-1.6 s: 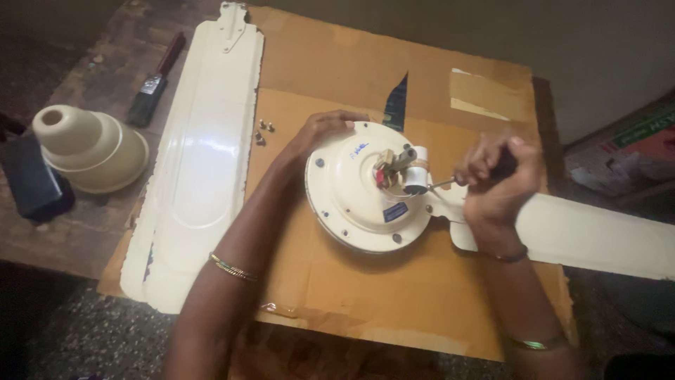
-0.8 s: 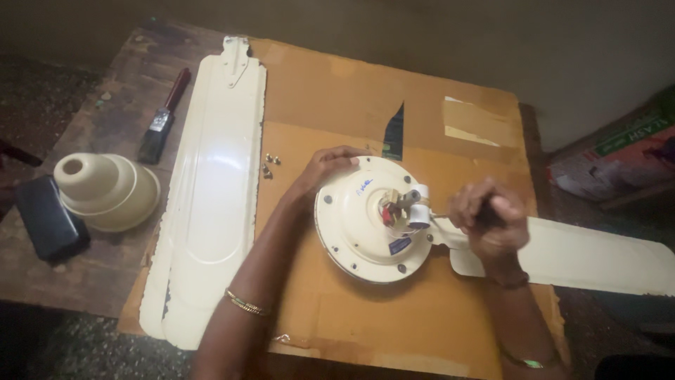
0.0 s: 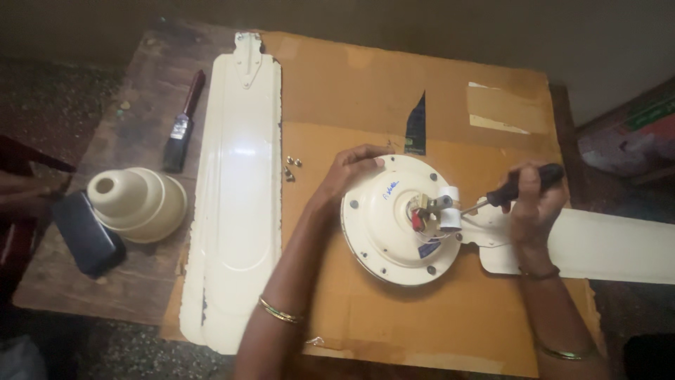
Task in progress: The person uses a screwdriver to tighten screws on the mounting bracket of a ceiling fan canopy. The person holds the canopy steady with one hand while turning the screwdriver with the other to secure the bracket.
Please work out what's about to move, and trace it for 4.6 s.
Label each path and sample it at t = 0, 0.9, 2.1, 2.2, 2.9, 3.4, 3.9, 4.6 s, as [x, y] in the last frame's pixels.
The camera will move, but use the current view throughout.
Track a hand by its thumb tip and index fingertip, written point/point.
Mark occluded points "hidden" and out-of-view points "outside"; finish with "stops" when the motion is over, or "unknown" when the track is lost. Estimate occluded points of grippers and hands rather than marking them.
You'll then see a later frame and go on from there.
black-handled screwdriver: [509, 191] [507, 188] [509, 189] [507, 188] [509, 193] [501, 192] [502, 196] [501, 203]
right hand: [528, 164]/[518, 170] [511, 169]/[539, 151] [513, 169]/[540, 146] [511, 171]/[541, 145] [520, 186]/[543, 149] [508, 184]/[534, 152] [520, 199]/[546, 169] [517, 203]/[541, 177]

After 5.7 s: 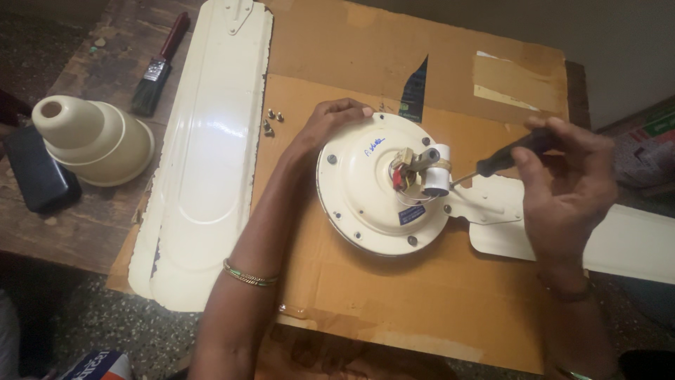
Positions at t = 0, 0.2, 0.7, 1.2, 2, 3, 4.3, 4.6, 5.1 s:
black-handled screwdriver: [503, 157] [506, 155] [506, 155] [509, 159] [507, 156] [505, 151] [518, 151] [511, 152] [509, 150]
left hand: [368, 113]/[374, 117] [369, 112]/[374, 117] [367, 113]/[373, 117] [367, 113]/[372, 116] [367, 113]/[372, 116] [421, 120]/[427, 90] [437, 208]/[448, 177] stops
right hand: [523, 144]/[549, 123] [532, 158]/[563, 126] [534, 158]/[559, 123] [542, 160]/[569, 127] [537, 150]/[550, 123] [527, 151]/[548, 113] [539, 142]/[561, 116] [529, 149]/[560, 120] [520, 149]/[552, 124]

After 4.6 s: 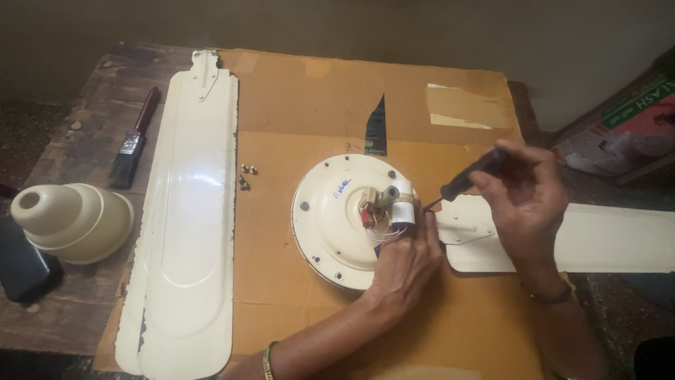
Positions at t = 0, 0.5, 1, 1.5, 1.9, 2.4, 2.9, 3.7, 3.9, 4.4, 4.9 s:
black-handled screwdriver: [465, 179] [463, 177] [471, 180] [463, 183] [465, 184] [467, 181] [476, 210] [449, 177] [458, 181] [450, 180] [455, 175]
right hand: [480, 175]/[500, 147] [473, 176]/[494, 150] [477, 174]/[497, 139] [462, 183]/[487, 153] [474, 185]/[491, 146] [476, 180]/[493, 145] [526, 188]/[502, 220] [435, 171]/[448, 157] [457, 178]/[461, 154] [439, 176]/[464, 161] [450, 154]/[488, 158]

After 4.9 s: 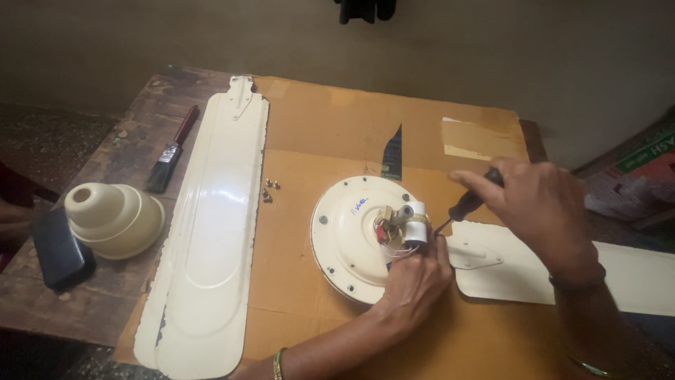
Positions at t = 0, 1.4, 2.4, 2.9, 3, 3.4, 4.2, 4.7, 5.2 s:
right hand: [463, 181]/[500, 188] [466, 198]/[476, 191] [492, 181]/[502, 185] [462, 199]/[493, 184] [463, 196]/[497, 189] [461, 186]/[496, 178] [460, 213]/[475, 190] [473, 183]/[491, 182] [461, 186]/[492, 186]

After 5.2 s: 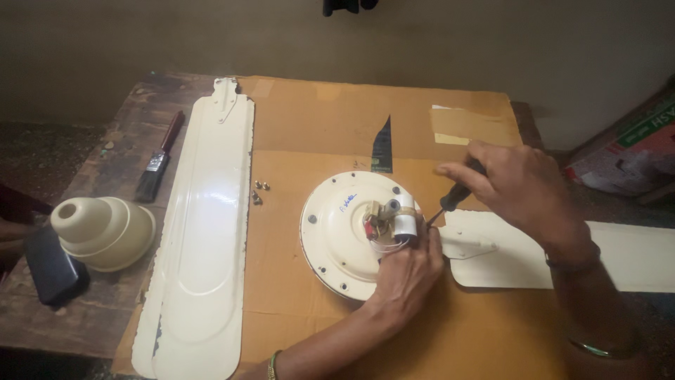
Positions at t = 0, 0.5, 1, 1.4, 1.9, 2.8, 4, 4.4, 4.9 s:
black-handled screwdriver: [457, 193] [462, 192] [464, 194] [464, 196] [456, 191] [458, 191] [459, 198] [462, 199] [510, 182]
right hand: [447, 175]/[479, 173] [457, 169]/[480, 152] [479, 176]/[479, 143] [466, 182]/[463, 142] [460, 188]/[461, 158] [456, 166]/[437, 143] [449, 171]/[423, 145] [446, 184]/[448, 151] [501, 171]/[501, 145]

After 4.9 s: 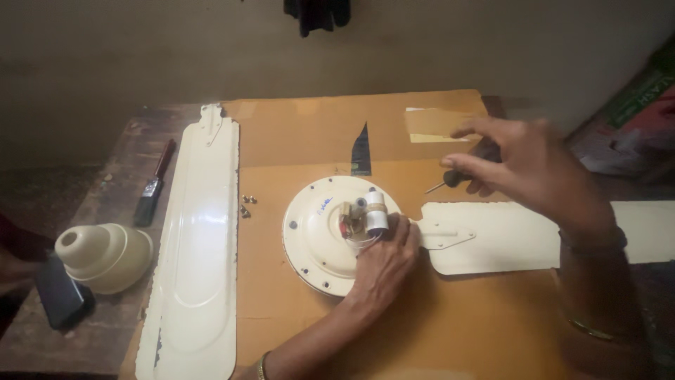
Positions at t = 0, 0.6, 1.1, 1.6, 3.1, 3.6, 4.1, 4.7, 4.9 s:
black-handled screwdriver: [462, 171] [476, 178] [508, 159] [506, 167] [460, 231] [451, 228] [452, 232] [449, 236] [447, 235]
left hand: [394, 247]/[401, 223] [404, 271]/[417, 262] [240, 213]/[244, 210] [257, 215]/[258, 213] [509, 337]/[502, 274] [509, 337]/[483, 264] stops
right hand: [451, 161]/[452, 138] [473, 170]/[476, 143] [504, 137]/[496, 147] [508, 148]/[511, 123] [453, 242]/[449, 221] [454, 235]/[448, 213] [459, 242]/[449, 216] [452, 247]/[450, 225] [446, 244]/[441, 223]

